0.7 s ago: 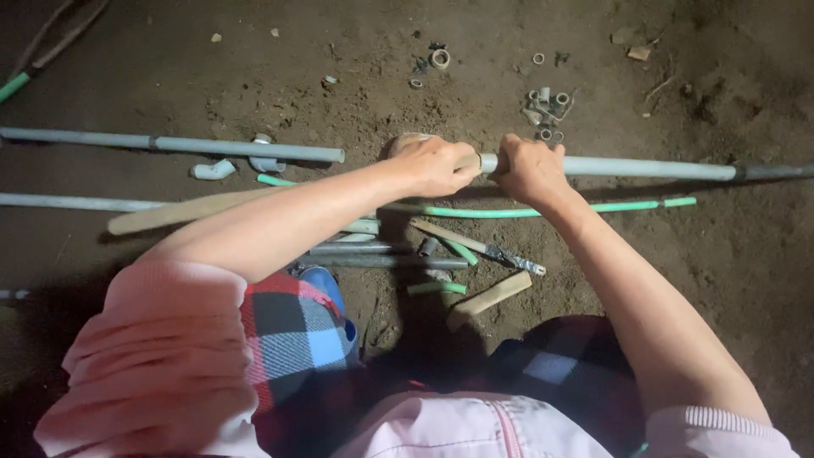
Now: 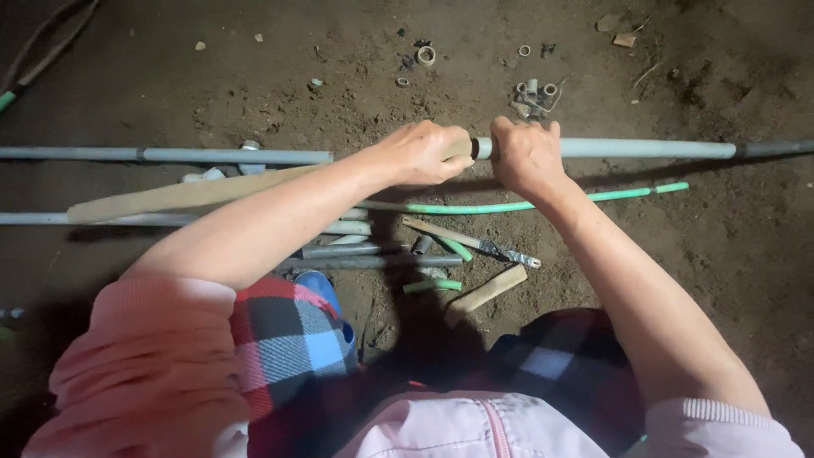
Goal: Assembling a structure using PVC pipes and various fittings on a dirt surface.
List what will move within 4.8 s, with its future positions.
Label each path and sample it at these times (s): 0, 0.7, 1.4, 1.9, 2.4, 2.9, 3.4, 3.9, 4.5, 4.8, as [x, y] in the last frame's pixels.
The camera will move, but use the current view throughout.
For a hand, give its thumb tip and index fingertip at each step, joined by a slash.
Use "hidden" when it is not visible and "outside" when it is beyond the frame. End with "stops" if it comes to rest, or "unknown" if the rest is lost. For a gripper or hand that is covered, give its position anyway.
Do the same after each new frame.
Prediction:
long gray PVC pipe with black section: [642, 149] [637, 148] [636, 143] [631, 147] [629, 140] [623, 141] [583, 131] [590, 130] [568, 139] [552, 151]
long flat wooden stick: [254, 186] [446, 143] [453, 143] [264, 176] [325, 235] stops
left hand: [461, 164]/[462, 149] [462, 165]/[460, 145] [462, 163]/[460, 142] [435, 158]/[434, 143] [428, 182]/[415, 137] [456, 152]/[445, 141] [409, 151]/[405, 139] [429, 179]/[418, 155] [423, 179]/[418, 151] [382, 189]/[374, 153]
right hand: [486, 163]/[501, 148] [480, 156]/[488, 154] [481, 149]/[491, 147] [474, 167]/[488, 152] [468, 165]/[480, 151] [446, 167]/[460, 151] [468, 152]/[484, 136] [475, 166]/[460, 135] [474, 157]/[471, 153] [464, 167]/[466, 161]

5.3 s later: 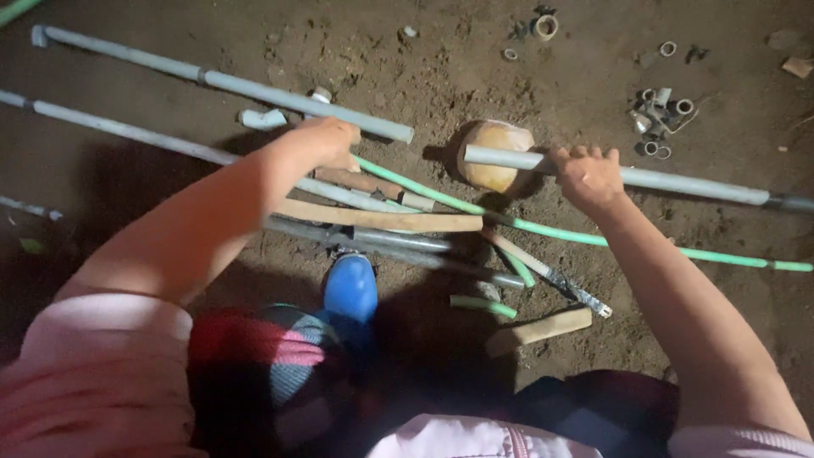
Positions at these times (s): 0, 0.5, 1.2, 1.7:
long gray PVC pipe with black section: [661, 181] [626, 165] stops
long flat wooden stick: [350, 218] [350, 218] [354, 195] [367, 220]
gray PVC fitting with white end: [319, 102] [319, 102] [319, 102] [336, 123]
left hand: [358, 166]/[355, 144] [341, 188]/[335, 169] [334, 203]/[334, 194] [334, 132]/[336, 125]
right hand: [559, 175]/[562, 163] [539, 201]/[532, 177] [479, 249]/[478, 234] [491, 279]/[489, 263]

